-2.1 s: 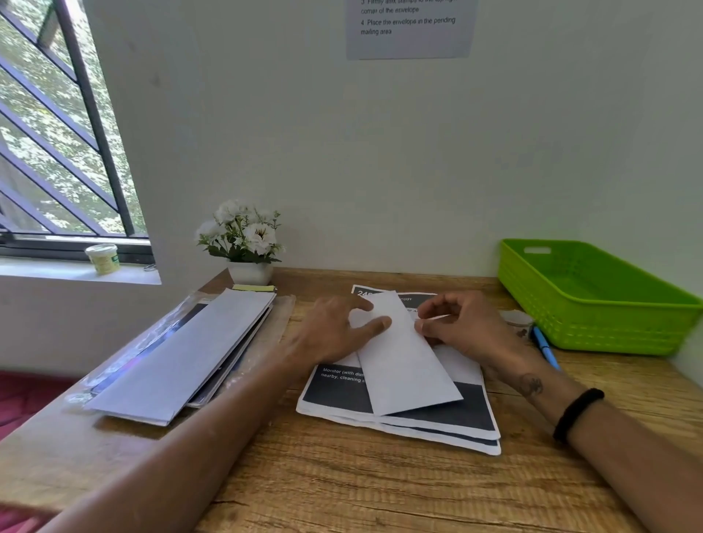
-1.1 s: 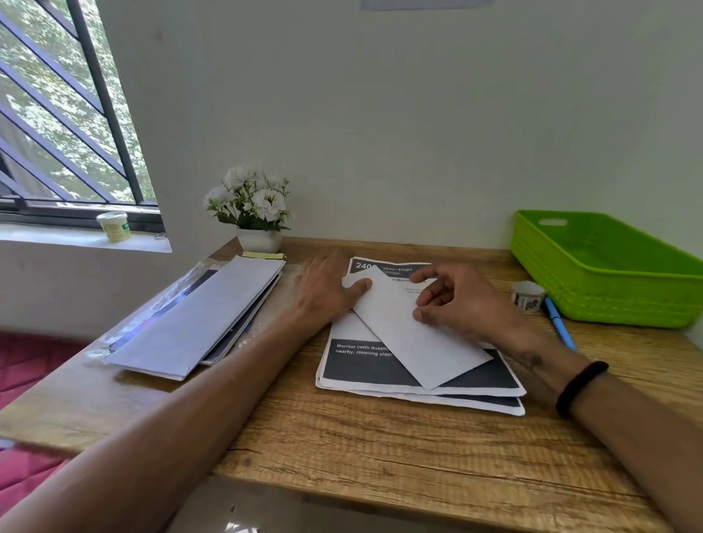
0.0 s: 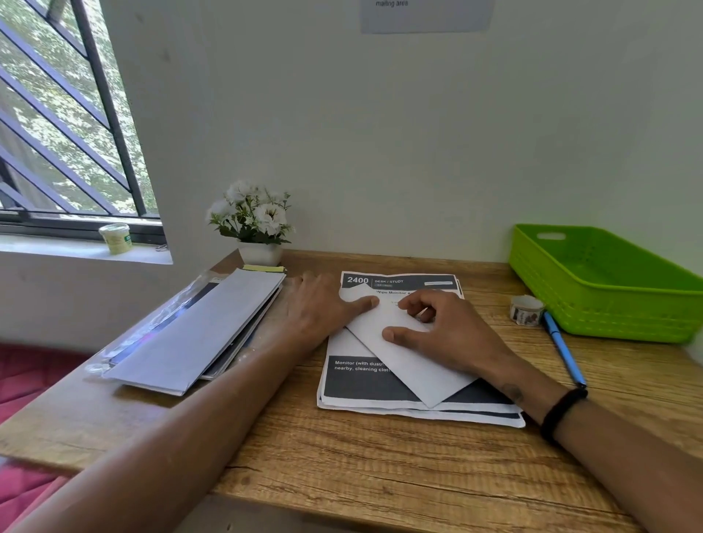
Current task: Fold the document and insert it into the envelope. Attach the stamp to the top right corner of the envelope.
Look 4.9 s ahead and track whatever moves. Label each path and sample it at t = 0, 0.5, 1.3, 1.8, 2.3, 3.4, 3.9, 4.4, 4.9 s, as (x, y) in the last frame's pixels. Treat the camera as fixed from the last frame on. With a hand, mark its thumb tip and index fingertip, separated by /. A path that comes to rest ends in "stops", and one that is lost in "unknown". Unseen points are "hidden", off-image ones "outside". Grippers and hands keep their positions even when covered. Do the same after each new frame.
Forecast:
white envelope: (404, 343) (402, 343) (409, 347) (428, 409) (464, 394) (402, 355) (394, 350) (387, 347) (387, 347)
small roll of stamps: (526, 311) (526, 311) (526, 311) (526, 311) (526, 311) (526, 311) (526, 311) (466, 289) (413, 269)
left hand: (378, 296)/(342, 294) (363, 279)/(343, 283) (353, 267)/(356, 274) (411, 293)/(409, 306) (404, 295)/(390, 312) (329, 248)/(325, 291) (402, 318)/(393, 299) (396, 314)/(385, 293) (396, 259)/(406, 276)
right hand: (384, 331)/(399, 304) (385, 335)/(398, 302) (411, 294)/(413, 275) (409, 307)/(411, 301) (424, 290)/(427, 292) (442, 321)/(429, 317) (497, 260)/(494, 253) (513, 311)/(507, 302) (411, 294)/(412, 239)

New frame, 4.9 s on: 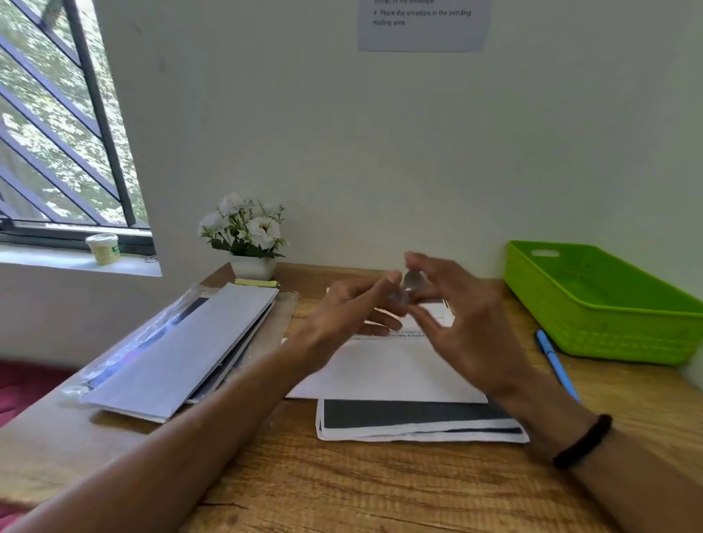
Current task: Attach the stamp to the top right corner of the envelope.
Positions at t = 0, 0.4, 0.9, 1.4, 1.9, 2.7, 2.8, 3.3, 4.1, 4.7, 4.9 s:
small roll of stamps: (411, 288) (408, 277) (398, 298) (358, 291) (340, 298) (315, 308) stops
small orange and white stamp: hidden (404, 272) (412, 299) (425, 289) (462, 332) (459, 348) (459, 348) (454, 351) stops
left hand: (393, 276)/(403, 294) (400, 290)/(396, 276) (406, 307)/(403, 283) (363, 300)/(362, 281) (352, 303)/(343, 287) (433, 355)/(449, 334) (432, 354)/(450, 335) (425, 351)/(448, 341) (422, 351)/(448, 346) stops
right hand: (408, 312)/(410, 256) (414, 293)/(429, 248) (421, 294)/(433, 269) (436, 288)/(444, 269) (468, 326)/(466, 316) (453, 329)/(439, 318) (453, 330)/(439, 322) (446, 336)/(436, 331) (445, 343)/(436, 330) stops

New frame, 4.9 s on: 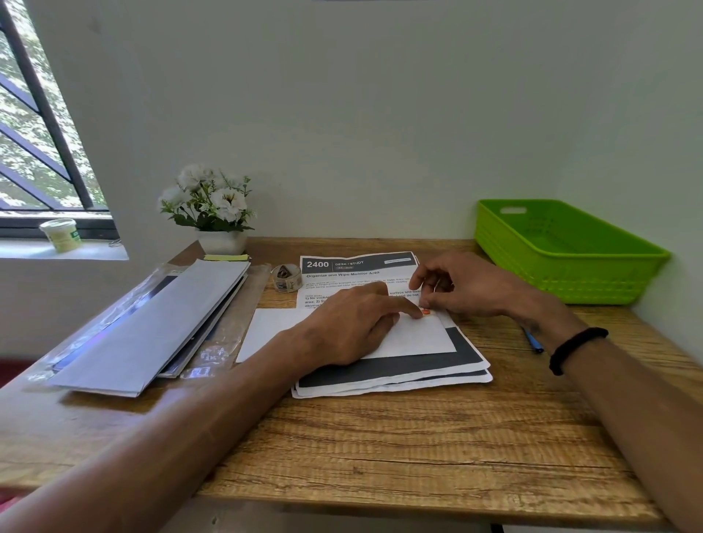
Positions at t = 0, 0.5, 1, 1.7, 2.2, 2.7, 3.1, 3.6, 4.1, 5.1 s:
left hand: (395, 310)/(421, 307) (395, 310)/(420, 307) (408, 303)/(419, 299) (401, 300)/(421, 303) (394, 297)/(406, 296) (371, 261)/(356, 276) (405, 305)/(390, 293) (409, 311)/(416, 293) (405, 309)/(420, 304) (388, 327)/(364, 301)
right hand: (418, 303)/(411, 290) (435, 292)/(428, 287) (424, 311)/(421, 306) (452, 293)/(428, 307) (453, 299)/(422, 315) (452, 297)/(420, 317) (451, 299)/(418, 318) (448, 302)/(424, 320) (453, 302)/(421, 315) (454, 297)/(418, 279)

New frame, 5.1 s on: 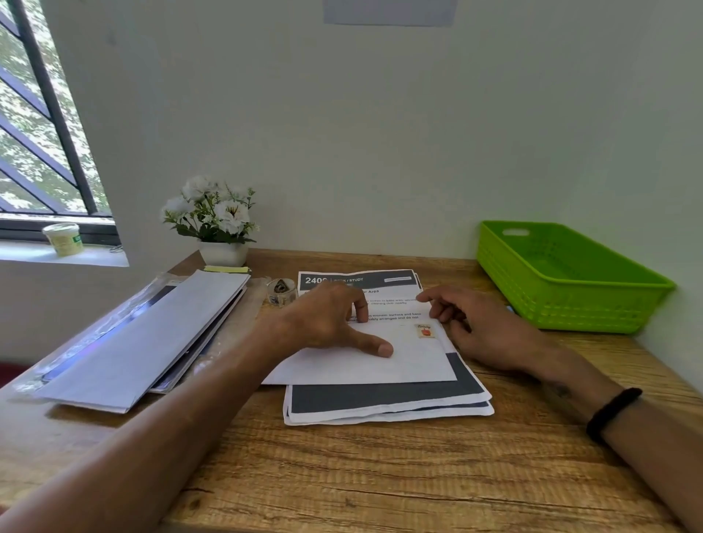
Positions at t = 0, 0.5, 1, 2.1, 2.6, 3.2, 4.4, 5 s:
white envelope: (349, 354) (349, 354) (346, 357) (365, 285) (340, 273) (357, 286) (610, 284) (590, 278)
small orange and white stamp: (425, 331) (425, 331) (425, 331) (317, 218) (268, 205) (292, 214) hidden hidden
left hand: (387, 348)/(364, 320) (390, 345)/(366, 318) (369, 372)/(354, 313) (338, 263)/(345, 264) (297, 225)/(295, 225) (336, 241)/(331, 238) (602, 292)/(608, 289) (562, 285)/(572, 272)
right hand: (454, 319)/(419, 299) (453, 320)/(420, 297) (427, 314)/(418, 295) (393, 325)/(390, 328) (407, 328)/(406, 319) (413, 333)/(411, 315) (676, 289)/(695, 282) (683, 297)/(655, 284)

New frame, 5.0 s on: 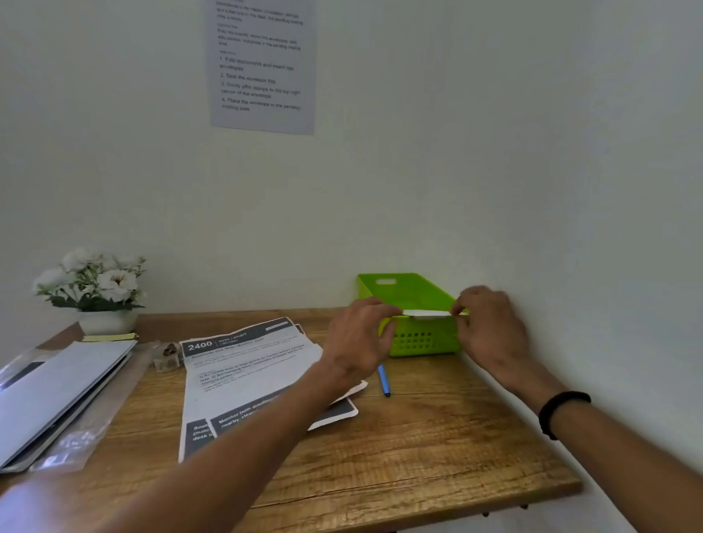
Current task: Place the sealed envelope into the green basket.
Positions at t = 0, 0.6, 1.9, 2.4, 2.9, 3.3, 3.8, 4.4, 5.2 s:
printed document with dark bands (monitor text): (261, 369) (267, 378) (257, 374) (274, 372) (282, 377) (273, 376) (257, 392) (238, 412) (276, 375)
left hand: (393, 320)/(401, 310) (250, 360)/(236, 349) (218, 307)/(206, 294) (234, 339)/(240, 334) (230, 338)/(233, 332) (224, 334)/(237, 332) (197, 294)/(228, 313) (263, 344)/(266, 349) (239, 329)/(247, 330)
right hand: (465, 321)/(451, 314) (286, 339)/(308, 331) (303, 327)/(316, 311) (322, 328)/(327, 323) (330, 331)/(326, 321) (328, 318)/(323, 319) (299, 337)/(302, 331) (270, 348)/(271, 348) (325, 307)/(325, 314)

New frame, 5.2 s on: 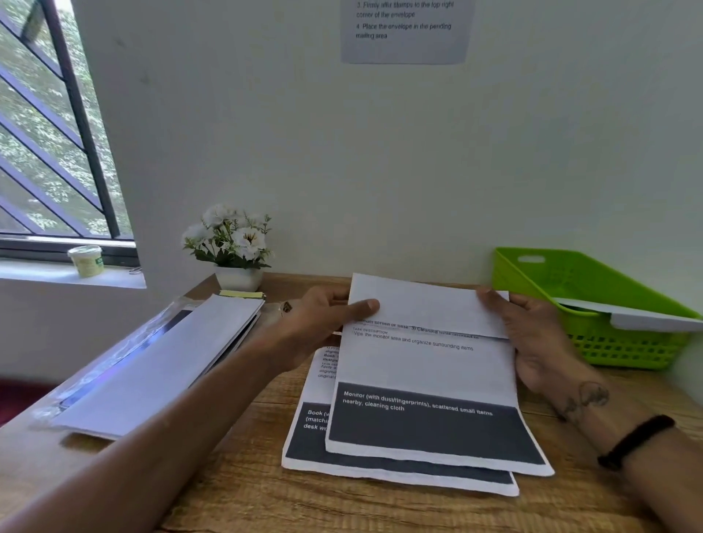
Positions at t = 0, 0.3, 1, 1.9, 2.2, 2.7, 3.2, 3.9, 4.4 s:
printed document with dark bands (monitor text): (428, 371) (404, 353) (397, 360) (399, 402) (424, 376) (401, 346) (391, 319) (403, 290) (403, 309)
left hand: (373, 304)/(378, 305) (353, 294)/(355, 290) (343, 310)/(349, 306) (397, 337)/(396, 345) (374, 315)/(369, 328) (358, 287)/(360, 294) (340, 271)/(343, 278) (342, 298)/(351, 298) (342, 266)/(354, 288)
right hand: (475, 288)/(473, 297) (451, 314)/(450, 300) (446, 319)/(438, 329) (415, 350)/(419, 341) (442, 320)/(449, 312) (463, 301)/(470, 293) (453, 313)/(455, 305) (462, 310)/(463, 302) (467, 299)/(458, 313)

